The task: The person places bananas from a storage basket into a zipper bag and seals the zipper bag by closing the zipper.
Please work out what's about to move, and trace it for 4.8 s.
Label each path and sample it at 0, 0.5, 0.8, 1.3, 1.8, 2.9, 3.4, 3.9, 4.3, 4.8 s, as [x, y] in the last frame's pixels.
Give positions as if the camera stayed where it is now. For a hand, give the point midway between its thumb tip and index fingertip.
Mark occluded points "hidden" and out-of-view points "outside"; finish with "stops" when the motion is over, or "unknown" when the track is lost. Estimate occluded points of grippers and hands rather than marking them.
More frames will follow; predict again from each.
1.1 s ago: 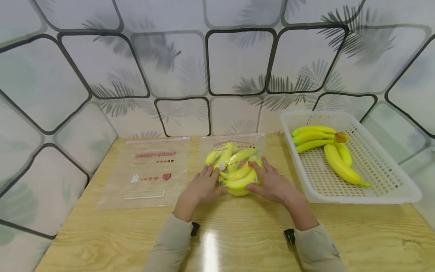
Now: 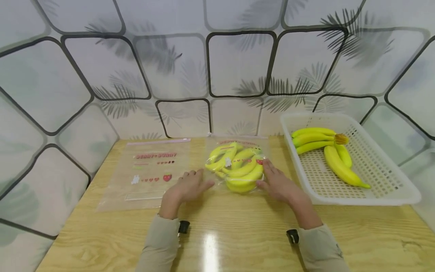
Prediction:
clear zipper bag with pink zip strip: [148, 172] [148, 172] [148, 172] [148, 172] [148, 172] [148, 172] [149, 172] [150, 178] stops
left hand: [207, 174] [205, 179] [206, 186] [201, 182] [195, 182] [159, 180] [142, 181] [143, 185] stops
right hand: [260, 170] [262, 170] [260, 171] [272, 167] [280, 171] [208, 188] [170, 206] [170, 200] [178, 192] [175, 201]

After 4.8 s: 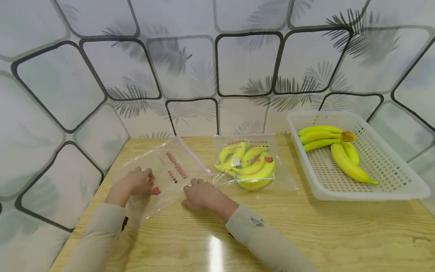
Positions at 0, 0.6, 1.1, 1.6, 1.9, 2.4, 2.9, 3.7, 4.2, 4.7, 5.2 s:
clear zipper bag with pink zip strip: [159, 176] [163, 169] [163, 168] [163, 170] [162, 170] [164, 170] [162, 166] [187, 164] [200, 167] [202, 167] [202, 163]
left hand: [153, 184] [156, 181] [157, 180] [175, 181] [194, 179] [196, 181] [190, 175] [212, 172] [226, 179] [225, 172] [217, 164]
right hand: [184, 197] [177, 203] [178, 206] [194, 185] [225, 164] [239, 158] [237, 159] [228, 165] [235, 161] stops

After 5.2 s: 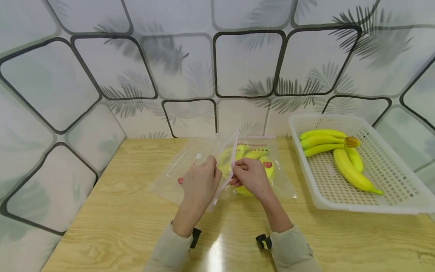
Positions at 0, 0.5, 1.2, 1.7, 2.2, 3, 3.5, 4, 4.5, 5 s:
clear zipper bag with pink zip strip: [197, 168] [196, 165] [195, 159] [198, 156] [200, 158] [204, 162] [207, 160] [213, 165] [209, 162] [208, 167]
left hand: [213, 170] [216, 169] [216, 171] [196, 160] [207, 162] [213, 166] [201, 158] [201, 153] [209, 157] [214, 144]
right hand: [232, 167] [232, 166] [232, 164] [236, 164] [236, 162] [238, 164] [250, 159] [254, 159] [247, 159] [249, 157]

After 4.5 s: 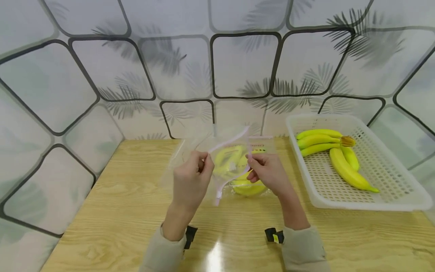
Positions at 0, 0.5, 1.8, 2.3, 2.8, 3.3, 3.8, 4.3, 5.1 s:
clear zipper bag with pink zip strip: [207, 162] [206, 167] [203, 175] [205, 175] [205, 175] [203, 173] [203, 172] stops
large yellow banana: [346, 172] [346, 172] [346, 172] [343, 172] [340, 173] [334, 161] [317, 138] [262, 152] [248, 176]
left hand: [207, 157] [212, 144] [221, 156] [223, 156] [221, 156] [219, 154] stops
right hand: [245, 159] [247, 157] [282, 158] unknown

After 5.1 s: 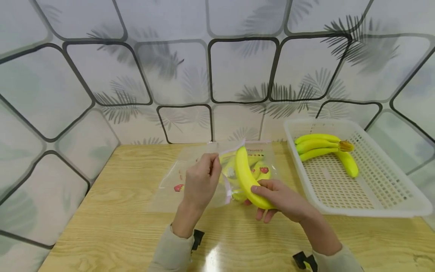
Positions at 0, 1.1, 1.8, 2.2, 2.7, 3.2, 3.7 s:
clear zipper bag with pink zip strip: [200, 175] [205, 169] stops
large yellow banana: [247, 181] [245, 182] [238, 180] [239, 182] [231, 183] [188, 173] [186, 172]
right hand: [249, 191] [248, 181] [248, 183] [248, 181] stops

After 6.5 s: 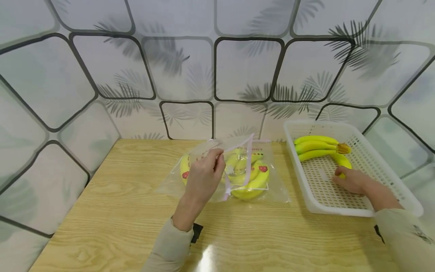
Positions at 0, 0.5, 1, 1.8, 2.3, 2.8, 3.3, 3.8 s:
slender yellow banana: hidden hidden hidden [296, 163] [261, 173] [248, 180] [245, 183] [242, 185]

